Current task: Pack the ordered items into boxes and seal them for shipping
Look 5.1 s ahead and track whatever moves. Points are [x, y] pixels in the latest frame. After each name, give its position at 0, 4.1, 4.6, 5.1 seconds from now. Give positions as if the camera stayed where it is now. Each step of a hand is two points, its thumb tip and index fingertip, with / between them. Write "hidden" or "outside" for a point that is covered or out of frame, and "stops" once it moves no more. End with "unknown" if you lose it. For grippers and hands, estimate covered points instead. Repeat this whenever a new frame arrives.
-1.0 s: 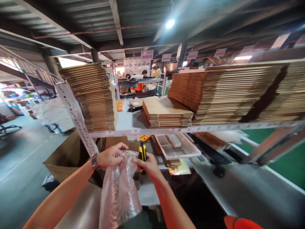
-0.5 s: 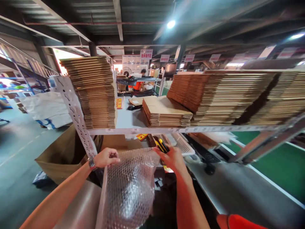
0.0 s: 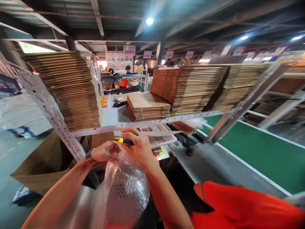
clear bubble wrap sheet: [125, 188] [51, 160] [59, 156] [55, 156]
yellow and black utility knife: [123, 141] [80, 130] [83, 130] [70, 151]
right hand: [120, 141]/[120, 138] [76, 132]/[78, 130] [77, 131]/[83, 132] [66, 153]/[70, 147]

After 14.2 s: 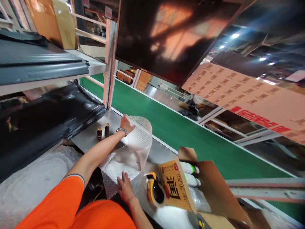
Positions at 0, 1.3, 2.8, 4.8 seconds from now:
clear bubble wrap sheet: [130, 153] [135, 155] [136, 145] [134, 139]
small brown bottle with gold cap: [99, 134] [106, 134] [135, 171] hidden
small brown bottle with gold cap: [107, 130] [107, 130] [107, 130] [116, 132]
left hand: [136, 126]/[130, 117] [108, 137]/[107, 136] [128, 173]/[130, 170] [118, 136]/[116, 133]
right hand: [120, 192]/[117, 179] [135, 191]/[131, 180] [135, 169]/[135, 169] [131, 153]/[136, 150]

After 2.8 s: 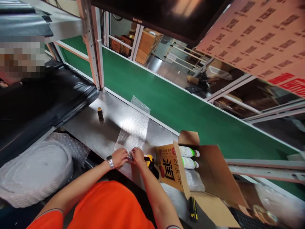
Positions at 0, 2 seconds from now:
clear bubble wrap sheet: [133, 129] [132, 122]
small brown bottle with gold cap: [101, 114] [111, 116]
left hand: [124, 157]/[126, 154] [113, 120]/[112, 117]
right hand: [132, 152]/[132, 152] [128, 137]/[134, 134]

